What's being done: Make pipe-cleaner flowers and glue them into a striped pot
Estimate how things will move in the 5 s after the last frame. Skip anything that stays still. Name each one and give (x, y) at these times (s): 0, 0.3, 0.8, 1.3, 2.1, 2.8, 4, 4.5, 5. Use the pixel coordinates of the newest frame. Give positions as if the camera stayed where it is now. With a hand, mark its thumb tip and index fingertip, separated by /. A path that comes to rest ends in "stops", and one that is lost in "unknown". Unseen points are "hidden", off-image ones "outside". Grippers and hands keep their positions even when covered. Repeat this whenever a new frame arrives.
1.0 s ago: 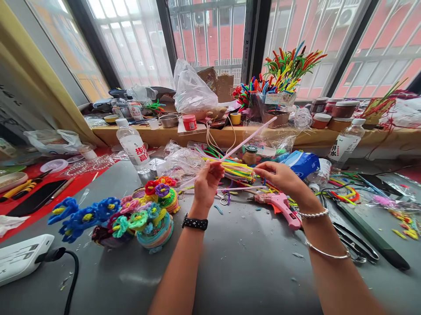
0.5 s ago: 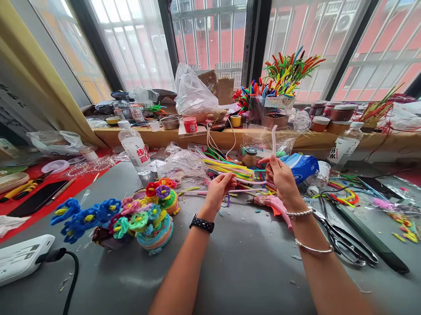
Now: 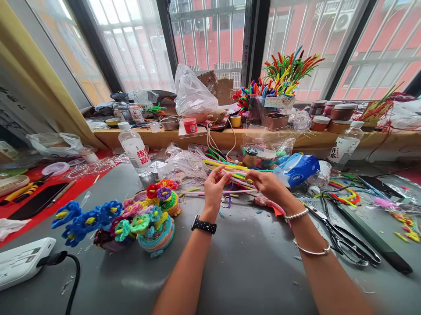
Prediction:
pink pipe cleaner: (237, 175) (238, 177) (239, 178) (240, 174) (257, 169) (263, 180) (250, 191) stops
left hand: (232, 174)/(227, 167) (232, 174)/(229, 174) (231, 173)/(229, 175) (227, 172)/(227, 174) (239, 184)/(240, 184) (258, 205)/(254, 209) (256, 198)/(257, 204) stops
right hand: (251, 179)/(243, 181) (252, 181)/(244, 183) (248, 179)/(248, 183) (250, 176)/(248, 178) (280, 153)/(278, 147) (275, 156)/(282, 151) (257, 162)/(253, 159) (253, 164)/(244, 166) (256, 164)/(250, 165)

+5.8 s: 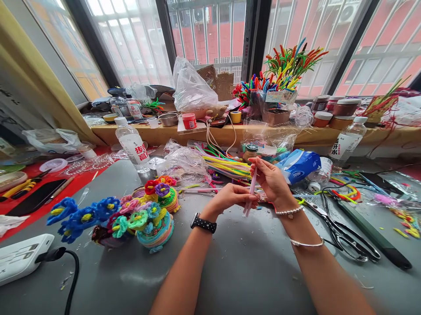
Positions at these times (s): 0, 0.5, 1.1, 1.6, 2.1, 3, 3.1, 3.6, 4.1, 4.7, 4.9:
pink pipe cleaner: (252, 189) (245, 179) (251, 182) (223, 160) (220, 158) (219, 159) (219, 158) (220, 159) (220, 161) (222, 160) (224, 160)
large black-handled scissors: (343, 234) (343, 234) (343, 234) (343, 234) (338, 229) outside outside (277, 203) (261, 201) (252, 213) (250, 212)
left hand: (259, 198)/(260, 203) (252, 188)/(255, 190) (252, 196)/(253, 202) (230, 171)/(231, 169) (227, 171)/(229, 169) (225, 171)/(228, 169) (225, 170)/(228, 168) (223, 169)/(226, 168) (220, 167)/(221, 170) (222, 168)/(222, 174) (222, 168)/(225, 175)
right hand: (256, 160)/(253, 160) (246, 172)/(242, 174) (285, 148)/(282, 152) (334, 200)/(331, 203) (347, 241)/(341, 233) outside/(409, 218) outside/(418, 229) (284, 215)/(274, 213) (290, 223)/(260, 219) (288, 240)/(251, 232) (282, 236)/(250, 229)

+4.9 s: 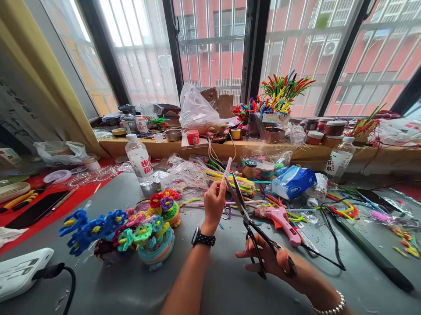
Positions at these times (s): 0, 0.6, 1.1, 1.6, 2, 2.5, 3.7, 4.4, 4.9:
pink pipe cleaner: (226, 175) (236, 177) (251, 189) (256, 192) (259, 194) (257, 206) (229, 189) (230, 184) (228, 180)
pink pipe cleaner: (232, 203) (232, 203) (232, 203) hidden hidden hidden (235, 203) (249, 190) (244, 180)
large black-handled scissors: (251, 225) (256, 219) (274, 204) (276, 205) (280, 207) (284, 216) (315, 214) (319, 236) (348, 253)
left hand: (224, 183)/(226, 190) (231, 187)/(232, 191) (243, 198)/(245, 201) (246, 205)/(253, 207) (248, 207)/(255, 209) (246, 206)/(256, 206) (226, 203)/(221, 202) (224, 195)/(223, 196) (221, 191)/(221, 192)
right hand: (282, 251)/(251, 244) (290, 249)/(255, 240) (309, 239)/(263, 221) (298, 233)/(267, 225) (293, 235)/(271, 231) (277, 234)/(279, 246) (313, 222)/(315, 221) (317, 243)/(321, 235) (355, 269)/(354, 259)

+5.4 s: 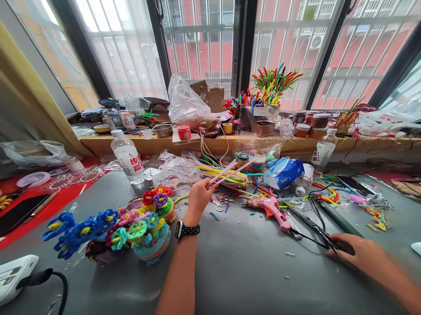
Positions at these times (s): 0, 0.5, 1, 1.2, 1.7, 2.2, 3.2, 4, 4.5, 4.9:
pink pipe cleaner: (222, 174) (243, 195) (227, 176) (236, 185) (242, 190) (238, 186) (218, 171) (236, 184) (219, 173) (212, 169)
pink pipe cleaner: (236, 172) (265, 189) (248, 172) (258, 170) (255, 172) (263, 174) (250, 169) (279, 176) (258, 167) (241, 172)
large black-handled scissors: (326, 236) (334, 245) stops
left hand: (216, 185)/(215, 186) (238, 202)/(233, 206) (230, 189)/(229, 195) (225, 189)/(225, 193) (226, 192)/(227, 195) (228, 190)/(230, 191) (224, 182)/(225, 184) (245, 193)/(253, 200) (222, 175)/(238, 181) (231, 180)/(233, 180)
right hand: (330, 248)/(329, 241) (267, 215)/(263, 207) (246, 169)/(242, 173) (247, 173)/(243, 176) (245, 177)/(241, 181) (261, 169)/(258, 170) (255, 173)/(255, 175) (287, 161)/(286, 164) (261, 167)/(260, 168) (253, 176)/(247, 174)

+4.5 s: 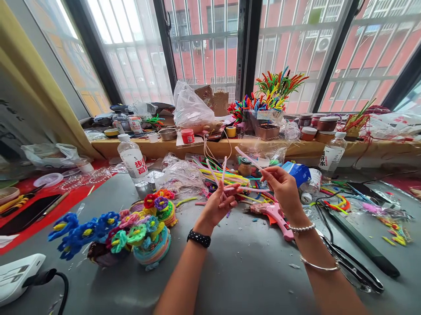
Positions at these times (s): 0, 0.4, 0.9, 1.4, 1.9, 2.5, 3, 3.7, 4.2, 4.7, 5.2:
pink pipe cleaner: (220, 177) (213, 173) (213, 176) (210, 177) (206, 175) (204, 174) (206, 174) (205, 176) (203, 175) (201, 179) (200, 180)
pink pipe cleaner: (260, 171) (242, 176) (242, 188) (240, 191) (233, 186) (232, 185) (234, 185) (234, 186) (233, 187) (236, 176) (233, 175)
large black-handled scissors: (345, 260) (345, 260) (345, 260) (345, 260) (345, 260) (345, 260) (345, 260) (345, 260) (345, 260) (335, 251) (339, 257)
left hand: (223, 179)/(239, 186) (231, 184)/(234, 184) (230, 185)/(227, 183) (228, 183)/(225, 183) (220, 181)/(219, 183) (218, 180)/(217, 182) (220, 180)/(220, 183) (220, 181)/(219, 184) (217, 180)/(216, 183) stops
right hand: (262, 172)/(262, 173) (254, 180)/(249, 179) (254, 185)/(246, 186) (253, 186)/(245, 188) (245, 195)/(244, 181) (251, 192)/(246, 187) (258, 189)/(251, 185) (256, 190)/(253, 191) (255, 190)/(250, 187) (336, 252)/(340, 256) (337, 256)/(342, 261)

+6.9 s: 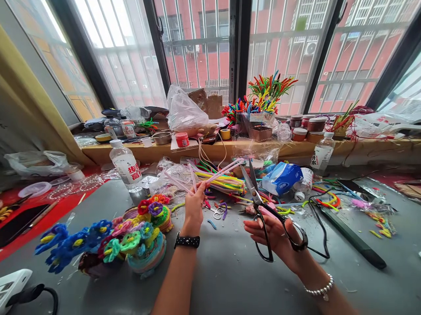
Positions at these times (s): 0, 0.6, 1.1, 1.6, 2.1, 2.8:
pink pipe cleaner: (190, 180) (201, 179) (211, 180) (209, 180) stops
pink pipe cleaner: (223, 171) (237, 179) (249, 183) (248, 180) (244, 180) (244, 180)
large black-handled scissors: (261, 206) (268, 203) (276, 201) (280, 205) stops
left hand: (206, 182)/(206, 182) (217, 185)/(216, 186) (227, 190)/(226, 194) (225, 189)/(224, 191) stops
right hand: (288, 218)/(257, 218) (292, 215)/(263, 218) (302, 219)/(271, 215) (312, 227)/(279, 228) (308, 228)/(282, 237) (304, 224)/(279, 234)

